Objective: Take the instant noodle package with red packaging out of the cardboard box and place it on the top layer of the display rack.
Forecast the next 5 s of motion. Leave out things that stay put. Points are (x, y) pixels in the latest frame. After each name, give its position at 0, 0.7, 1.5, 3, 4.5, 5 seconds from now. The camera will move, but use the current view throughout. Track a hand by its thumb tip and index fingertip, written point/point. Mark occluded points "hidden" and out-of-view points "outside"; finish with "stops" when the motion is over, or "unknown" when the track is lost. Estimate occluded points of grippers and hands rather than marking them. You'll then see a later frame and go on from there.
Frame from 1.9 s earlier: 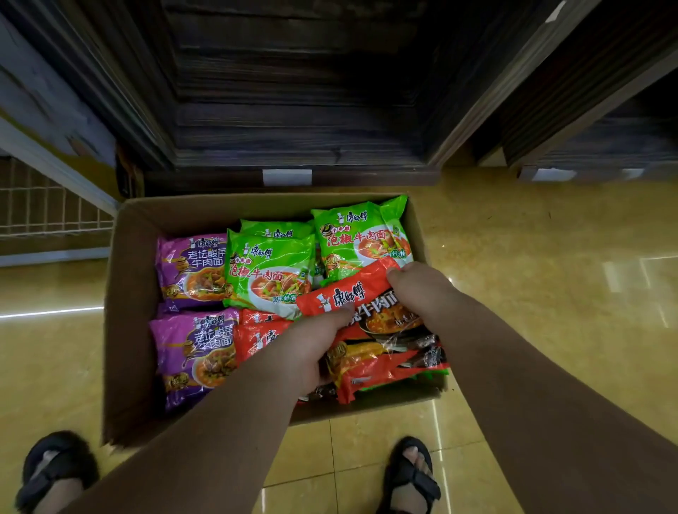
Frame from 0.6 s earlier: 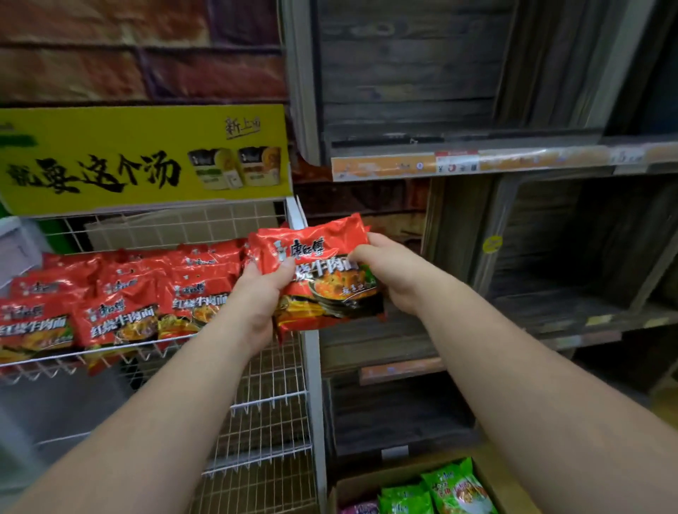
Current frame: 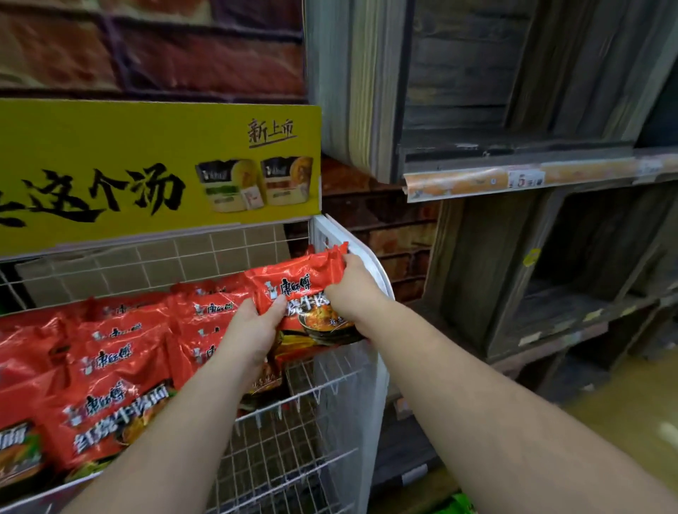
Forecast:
red instant noodle packs: (304, 304) (302, 319) (302, 318) (314, 332) stops
left hand: (289, 292)/(279, 301) (304, 337)/(270, 292) (285, 333)/(297, 293) (596, 403)/(579, 403) outside outside
right hand: (329, 289)/(329, 263) (332, 319)/(321, 280) (317, 344)/(322, 308) (643, 404)/(613, 383) outside outside

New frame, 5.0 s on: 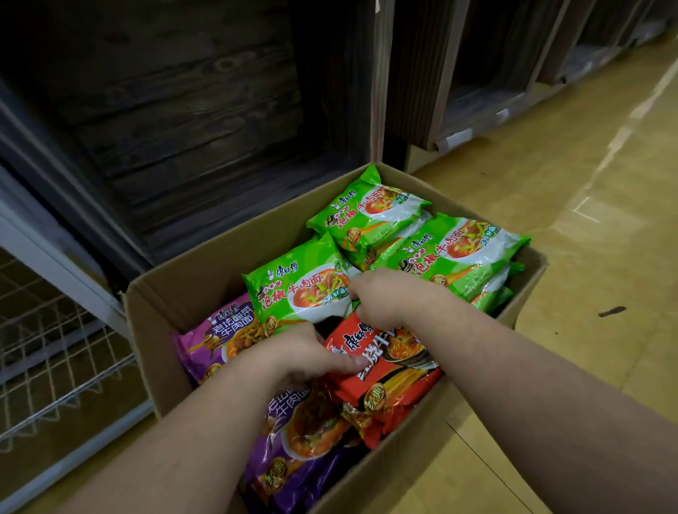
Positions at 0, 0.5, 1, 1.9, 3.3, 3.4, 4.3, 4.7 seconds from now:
red instant noodle packs: (383, 369) (352, 288) outside hidden hidden hidden hidden hidden
left hand: (370, 358)/(341, 352) (328, 296)/(296, 260) (81, 6)/outside unknown
right hand: (363, 305)/(356, 295) (331, 194)/(336, 188) outside unknown

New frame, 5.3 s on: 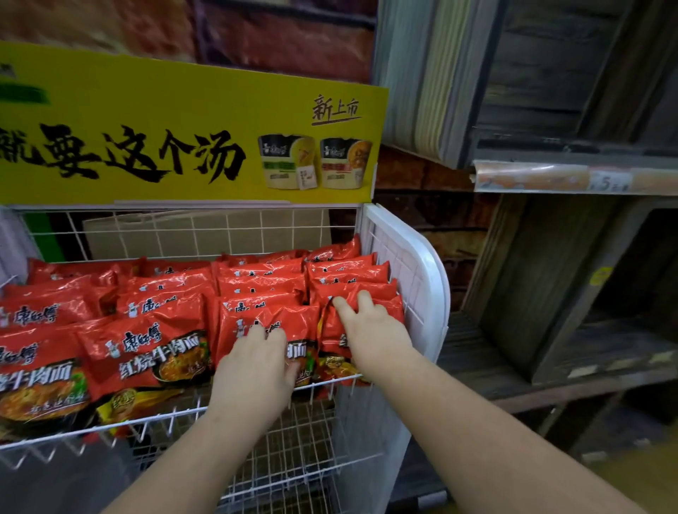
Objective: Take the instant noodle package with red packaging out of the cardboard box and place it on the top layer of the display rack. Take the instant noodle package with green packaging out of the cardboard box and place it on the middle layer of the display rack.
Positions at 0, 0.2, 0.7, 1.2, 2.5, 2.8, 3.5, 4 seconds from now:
left hand: (303, 353)/(286, 345) (312, 356)/(302, 348) (422, 402)/(405, 393) (541, 482)/(526, 476) outside outside outside outside
right hand: (356, 341)/(340, 290) (362, 352)/(337, 284) (469, 393)/(443, 349) (578, 497)/(562, 484) outside outside outside outside

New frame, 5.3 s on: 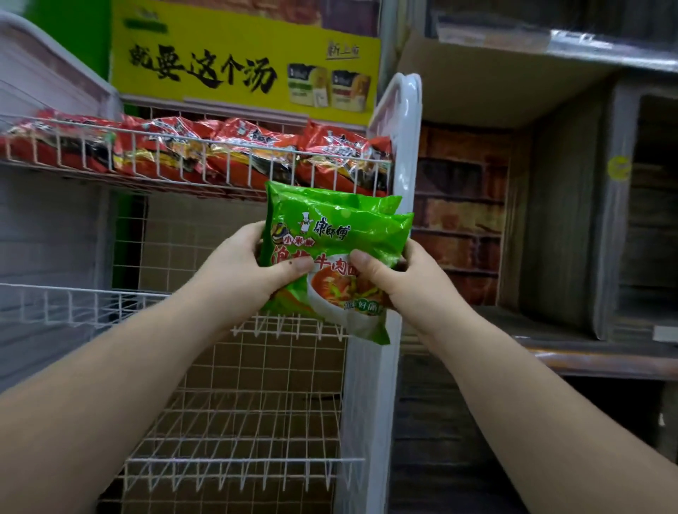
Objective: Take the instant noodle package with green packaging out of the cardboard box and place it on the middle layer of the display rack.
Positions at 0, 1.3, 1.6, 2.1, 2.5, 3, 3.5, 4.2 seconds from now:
green instant noodle packs: (335, 263) (318, 277) (317, 270) (316, 270) (317, 270) (316, 268) stops
left hand: (315, 258)/(300, 230) (303, 281)/(292, 286) (300, 288)/(294, 296) (305, 283)/(304, 277) (305, 284)/(305, 276) (304, 283)/(308, 271) (302, 294)/(312, 280) (308, 272)/(305, 280)
right hand: (348, 251)/(365, 239) (333, 282)/(345, 270) (312, 290)/(321, 296) (321, 295)/(327, 284) (325, 300)/(329, 280) (324, 296)/(329, 272) (322, 293)/(325, 278) (332, 280)/(334, 273)

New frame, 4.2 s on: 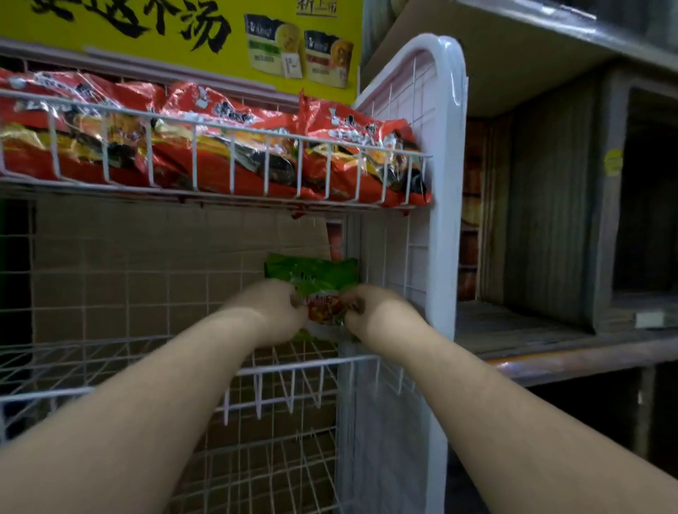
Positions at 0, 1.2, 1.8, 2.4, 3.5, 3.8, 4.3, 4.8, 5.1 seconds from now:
green instant noodle packs: (315, 297) hidden hidden hidden (386, 351) hidden hidden hidden hidden
green instant noodle packs: hidden outside outside outside (558, 421) (376, 318) (321, 320) (322, 318) (327, 320)
left hand: (310, 302)/(302, 310) outside outside outside (519, 379)/(451, 360) (337, 263)/(306, 265) (307, 323)/(288, 310) (309, 319)/(270, 313) (316, 318)/(306, 328)
right hand: (344, 309)/(340, 296) outside outside outside (545, 410)/(552, 354) (384, 303)/(400, 280) (339, 316)/(377, 252) (333, 329)/(354, 269) (330, 320)/(342, 306)

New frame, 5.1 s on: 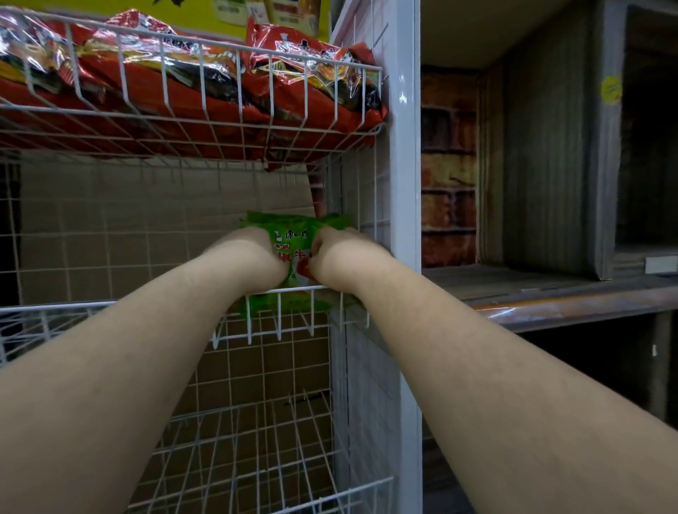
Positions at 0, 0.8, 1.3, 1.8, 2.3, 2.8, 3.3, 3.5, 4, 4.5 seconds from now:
green instant noodle packs: (295, 260) (291, 254) (320, 264) stops
left hand: (285, 260)/(274, 270) (289, 244)/(275, 260) (343, 307)/(334, 297) outside/(615, 490) outside outside outside outside outside (519, 291)/(454, 290)
right hand: (300, 262)/(316, 252) (323, 258)/(324, 272) (406, 281)/(377, 285) outside outside outside outside outside outside (541, 341)/(515, 316)

